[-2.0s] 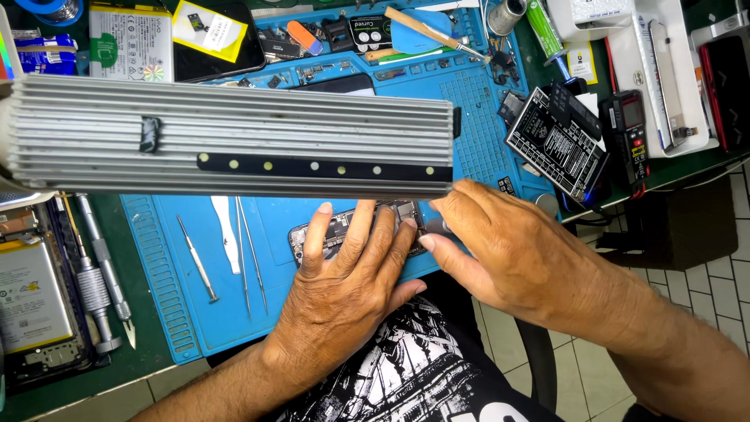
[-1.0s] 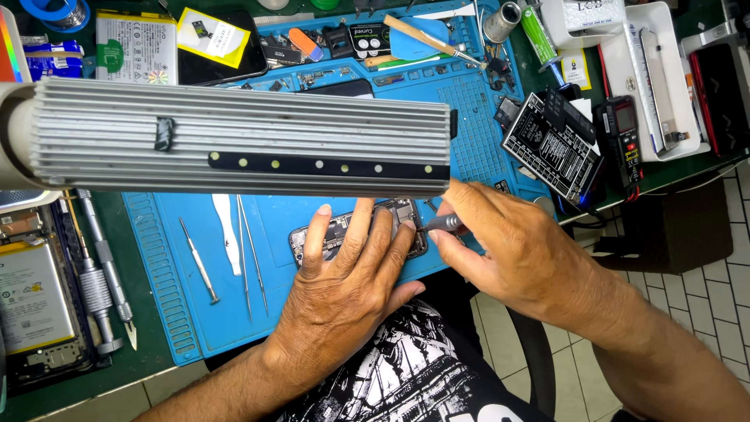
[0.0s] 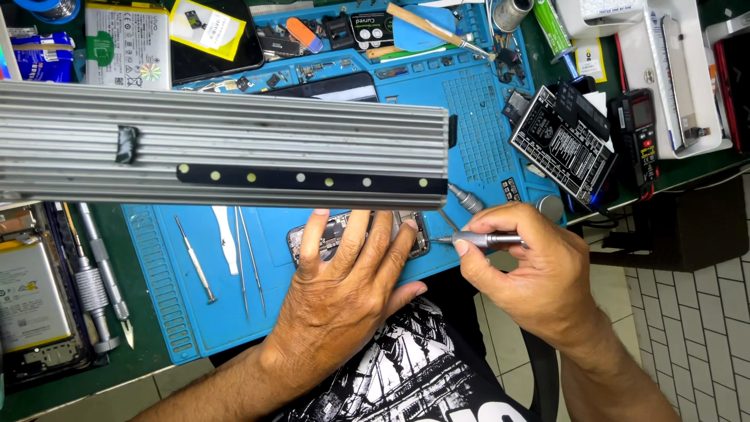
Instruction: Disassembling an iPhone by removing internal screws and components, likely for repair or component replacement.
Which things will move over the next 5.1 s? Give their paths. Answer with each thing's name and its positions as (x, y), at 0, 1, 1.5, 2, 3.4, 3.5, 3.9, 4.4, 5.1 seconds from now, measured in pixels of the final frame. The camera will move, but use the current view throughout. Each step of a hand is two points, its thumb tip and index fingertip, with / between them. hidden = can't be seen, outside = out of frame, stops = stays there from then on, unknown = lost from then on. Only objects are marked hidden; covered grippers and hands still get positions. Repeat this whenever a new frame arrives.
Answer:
silver precision screwdriver with flat end cap: (480, 239) (474, 241) (463, 246) (451, 247) (482, 233) (491, 238) (499, 255) (494, 248) (492, 249)
right hand: (459, 243)/(478, 223) (455, 241)/(469, 228) (447, 244)/(457, 238) (434, 251)/(427, 218) (465, 243)/(474, 201) (469, 247)/(482, 203) (475, 261)/(498, 226) (475, 253)/(499, 221) (472, 253)/(497, 220)

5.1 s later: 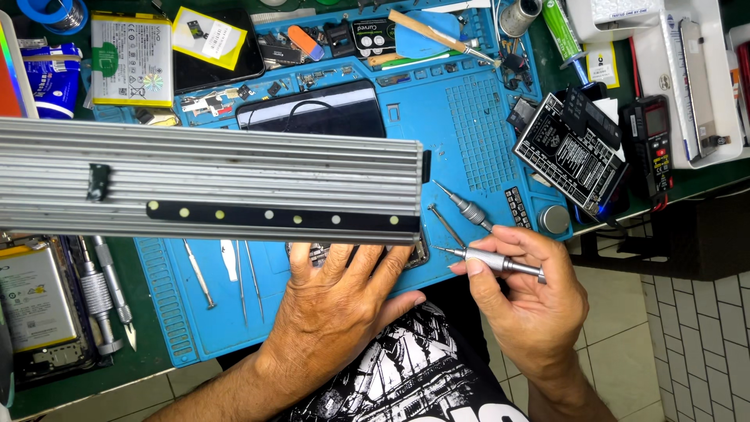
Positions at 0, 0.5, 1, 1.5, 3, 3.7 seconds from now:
left hand: (424, 292)/(409, 237) (423, 293)/(409, 237) (423, 293)/(409, 243) (429, 292)/(422, 255) (420, 285)/(425, 254) (427, 255)/(430, 250)

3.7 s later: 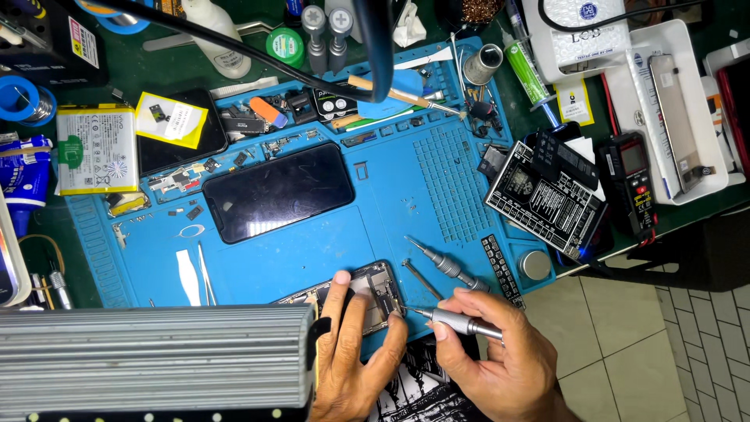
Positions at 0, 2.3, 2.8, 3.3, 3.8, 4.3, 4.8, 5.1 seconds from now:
silver precision screwdriver with flat end cap: (461, 322) (462, 308) (465, 308) (465, 308) (465, 309) (470, 309) (473, 318) (475, 327)
right hand: (439, 324)/(464, 289) (437, 311)/(465, 274) (439, 312)/(466, 272) (444, 312)/(467, 277) (442, 313)/(470, 276) (449, 313)/(474, 277) (454, 319)/(482, 285) (454, 324)/(485, 292)

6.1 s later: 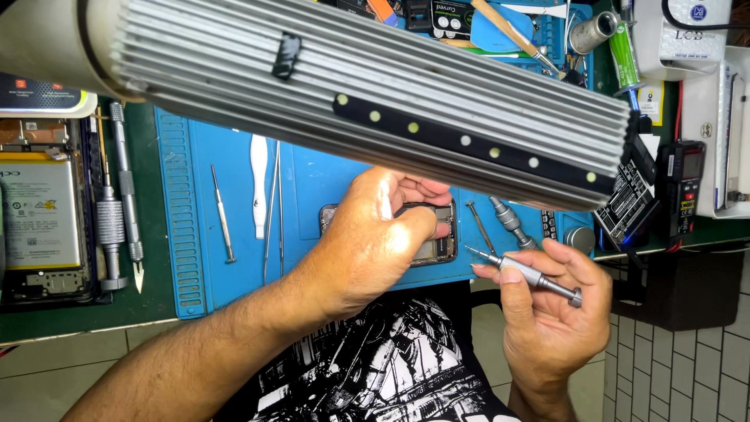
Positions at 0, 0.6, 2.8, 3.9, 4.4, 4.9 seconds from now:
silver precision screwdriver with flat end cap: (526, 274) (517, 268) (536, 281) (595, 259) (600, 258) (592, 260)
left hand: (427, 213)/(449, 190) (427, 214)/(444, 188) (494, 331)/(480, 319) (437, 202)/(434, 179) (366, 181)/(375, 138) (368, 180)/(372, 134)
right hand: (510, 265)/(550, 247) (500, 255)/(542, 239) (523, 275)/(562, 257) (590, 253)/(629, 237) (598, 252)/(634, 236) (588, 256)/(623, 235)

